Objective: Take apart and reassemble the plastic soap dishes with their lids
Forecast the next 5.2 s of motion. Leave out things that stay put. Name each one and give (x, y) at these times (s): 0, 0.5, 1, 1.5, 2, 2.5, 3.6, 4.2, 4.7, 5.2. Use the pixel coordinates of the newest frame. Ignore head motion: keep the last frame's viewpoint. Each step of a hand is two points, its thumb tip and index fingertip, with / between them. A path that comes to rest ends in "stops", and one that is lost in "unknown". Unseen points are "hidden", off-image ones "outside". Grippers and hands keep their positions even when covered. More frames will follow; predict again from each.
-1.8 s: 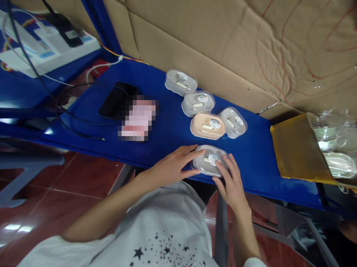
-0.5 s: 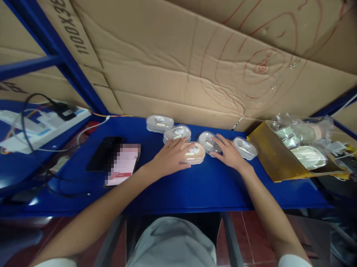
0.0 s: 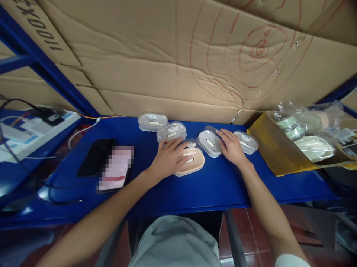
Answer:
peach soap dish body: (190, 161) (191, 158) (193, 149) (193, 152) (223, 145) (236, 155) stops
gray soap dish body: (210, 143) (207, 144) (225, 130) (229, 132) stops
gray soap dish body: (171, 133) (171, 133) (171, 133) (174, 132) (174, 133) (173, 134) (178, 136) (181, 136) (201, 125) (201, 125)
gray soap dish body: (153, 123) (153, 123) (153, 123) (153, 123) (153, 123) (153, 123) (153, 123) (156, 128) (159, 132) (158, 136)
clear lid with sticker: (188, 146) (180, 149) (183, 143) (183, 143) (189, 141) (193, 141) hidden hidden hidden (208, 140)
clear lid with sticker: (172, 130) (172, 130) (172, 130) (174, 128) (174, 129) (173, 131) (169, 130) (166, 133) (166, 133) (170, 151)
clear lid with sticker: (153, 119) (153, 119) (153, 119) (153, 119) (153, 119) (153, 119) (153, 119) (156, 122) (158, 126) (155, 124)
left hand: (189, 154)/(188, 144) (193, 172)/(194, 166) (189, 160)/(192, 159) (164, 137)/(172, 128) (173, 145)/(174, 130) (174, 142)/(169, 131) (174, 143)/(175, 141) unknown
right hand: (218, 140)/(215, 133) (208, 147)/(205, 140) (223, 138)/(218, 130) (193, 163)/(188, 147) (193, 151)/(186, 137) (195, 137)/(193, 130) (179, 146)/(173, 143) (186, 140)/(182, 137) (182, 131)/(176, 121) (170, 143)/(167, 136)

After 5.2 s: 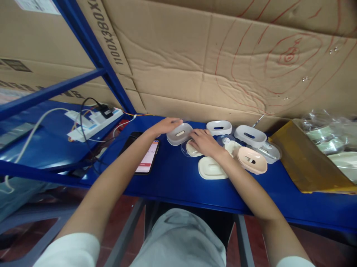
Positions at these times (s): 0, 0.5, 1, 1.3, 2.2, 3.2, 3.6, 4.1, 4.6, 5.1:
peach soap dish body: (253, 160) (253, 160) (253, 160) (253, 160) (253, 160) (253, 160) (253, 160) (253, 160) (253, 160) (245, 176)
gray soap dish body: (268, 152) (268, 152) (268, 152) (268, 152) (268, 148) (267, 152) (265, 155) (253, 151) (265, 140) (261, 146)
gray soap dish body: (180, 134) (186, 135) (187, 132) (181, 128) stops
cream soap dish base: (213, 168) (213, 168) (213, 168) (213, 168) (213, 168) (213, 168) (213, 168) (216, 171) (208, 172) (202, 173)
cream soap dish base: hidden hidden (190, 141) (182, 139) stops
clear lid with sticker: (190, 148) (197, 153) (197, 153) (197, 153) (196, 150) stops
left hand: (184, 121)/(183, 123) (184, 138)/(186, 133) (185, 134)/(186, 131) (179, 135)/(182, 131) (198, 152)/(199, 144) (198, 152)/(200, 145) (197, 152)/(200, 145) (217, 190)/(223, 179) (204, 184)/(209, 182) (196, 179)/(198, 166)
right hand: (190, 142)/(187, 135) (190, 142)/(188, 141) (199, 134)/(193, 128) (190, 145)/(189, 145) (260, 153)/(263, 142) (272, 163)/(263, 155) (270, 168)/(262, 158) (262, 157)/(257, 150) (269, 152)/(263, 143) (249, 195)/(242, 179)

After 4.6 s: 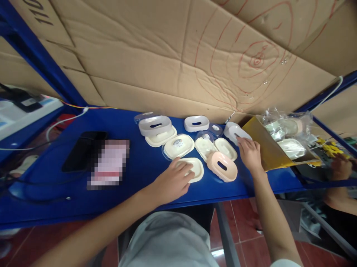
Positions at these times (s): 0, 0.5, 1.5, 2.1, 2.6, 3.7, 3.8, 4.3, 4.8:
peach soap dish body: (222, 166) (224, 168) (241, 162) (241, 162) (240, 160) (185, 181) (185, 180) (186, 180) (188, 179)
cream soap dish base: (191, 170) (185, 172) (189, 180) (189, 178) (191, 178) (186, 192) hidden hidden hidden
clear lid with sticker: (176, 147) (176, 147) (162, 155) (167, 163) (161, 163) (161, 161) (162, 160) (187, 178) (189, 177)
left hand: (188, 182)/(192, 179) (179, 179)/(180, 165) (163, 168)/(159, 154) (159, 180)/(159, 163) (179, 193)/(186, 180) (164, 180)/(167, 165) (160, 175)/(160, 157) (184, 198)/(188, 175) (184, 195)/(189, 173)
right hand: (241, 144)/(236, 137) (228, 184)/(222, 171) (193, 195)/(188, 185) (196, 192)/(192, 185) (225, 169)/(227, 156) (197, 200)/(187, 189) (197, 199)/(188, 187) (199, 192)/(197, 178) (200, 192)/(198, 178)

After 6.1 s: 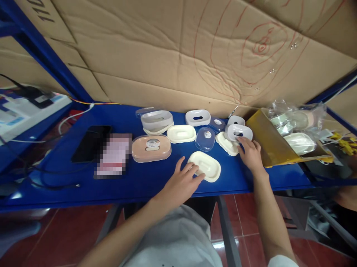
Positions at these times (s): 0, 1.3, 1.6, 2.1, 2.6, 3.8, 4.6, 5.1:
gray soap dish body: (239, 133) (180, 176) (185, 176) (186, 178) (190, 178) (218, 137) stops
gray soap dish body: (236, 122) (236, 122) (236, 122) (236, 122) (236, 122) (236, 122) (189, 171) (188, 173)
cream soap dish base: (205, 166) (182, 187) hidden hidden hidden hidden hidden hidden
cream soap dish base: (227, 144) (227, 144) (227, 144) (227, 144) (227, 144) (194, 166) (183, 184) (184, 185)
clear lid with sticker: (205, 139) (209, 155) (215, 162) (185, 175) (189, 175) (218, 134) stops
left hand: (197, 181)/(203, 177) (171, 191)/(175, 179) (175, 189)/(178, 173) (178, 191)/(181, 167) (179, 190)/(182, 168) (190, 187)/(194, 177) (177, 185)/(181, 167) (176, 185)/(181, 177)
right hand: (240, 145)/(237, 139) (205, 169)/(210, 160) (220, 176)/(222, 164) (196, 192)/(187, 183) (198, 194)/(194, 186) (231, 150)/(225, 142) (205, 189)/(200, 181) (197, 192)/(191, 182)

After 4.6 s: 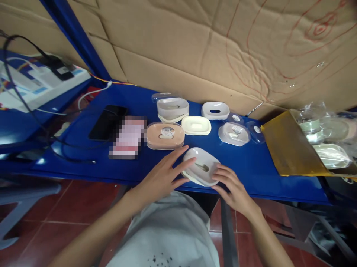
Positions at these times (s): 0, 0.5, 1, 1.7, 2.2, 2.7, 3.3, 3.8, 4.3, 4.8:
gray soap dish body: (201, 165) (201, 168) (200, 168) (197, 164) (199, 170) (202, 170) (202, 171) (203, 170) (241, 164) (262, 161)
cream soap dish base: (196, 125) (196, 125) (196, 125) (196, 125) (196, 125) (196, 125) (196, 125) (196, 125) (196, 125) (195, 140)
clear lid with sticker: (162, 96) (162, 96) (162, 96) (204, 110) (201, 166) (203, 166) (203, 168) (203, 167) (242, 160) (263, 158)
left hand: (187, 177)/(194, 160) (186, 177)/(192, 170) (187, 178)/(193, 170) (186, 177)/(191, 167) (188, 179)/(191, 159) (187, 179)/(193, 161) (191, 180)/(196, 152) (196, 179)/(200, 149) (195, 172)/(201, 151) (191, 164)/(198, 151)
right hand: (215, 187)/(211, 178) (205, 187)/(202, 177) (194, 119)/(185, 109) (211, 119)/(206, 111) (204, 183)/(202, 169) (201, 184)/(203, 173) (204, 184)/(207, 174) (207, 184)/(207, 175) (242, 176)/(249, 165) (204, 140)/(196, 135)

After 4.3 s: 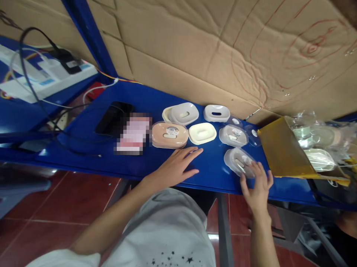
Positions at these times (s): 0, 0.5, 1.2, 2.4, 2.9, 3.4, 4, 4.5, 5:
gray soap dish body: (240, 163) (258, 163) stops
gray soap dish body: (216, 113) (216, 113) (216, 113) (211, 130) (209, 148) (206, 129) stops
gray soap dish body: (184, 113) (184, 113) (203, 148) (204, 160) (199, 163) (204, 159) (203, 158) (204, 163) (204, 163)
cream soap dish base: (202, 133) (200, 140) (200, 161) hidden hidden hidden hidden hidden hidden
clear lid with sticker: (242, 160) (259, 160) stops
clear lid with sticker: (235, 122) (235, 122) (235, 122) (235, 122) (235, 122) (233, 120) (225, 141) (205, 160) (205, 160)
left hand: (197, 170)/(203, 150) (194, 163)/(200, 150) (192, 160)/(202, 146) (195, 174)/(201, 147) (196, 171)/(200, 142) (195, 171)/(200, 146) (195, 171)/(199, 143) (195, 173)/(203, 149) (196, 173)/(202, 147)
right hand: (240, 175)/(247, 165) (206, 140)/(199, 135) (207, 158)/(202, 151) (201, 143)/(199, 131) (198, 157)/(198, 144) (214, 123)/(211, 116) (226, 149)/(227, 134) (207, 176)/(205, 160) (206, 174)/(204, 159)

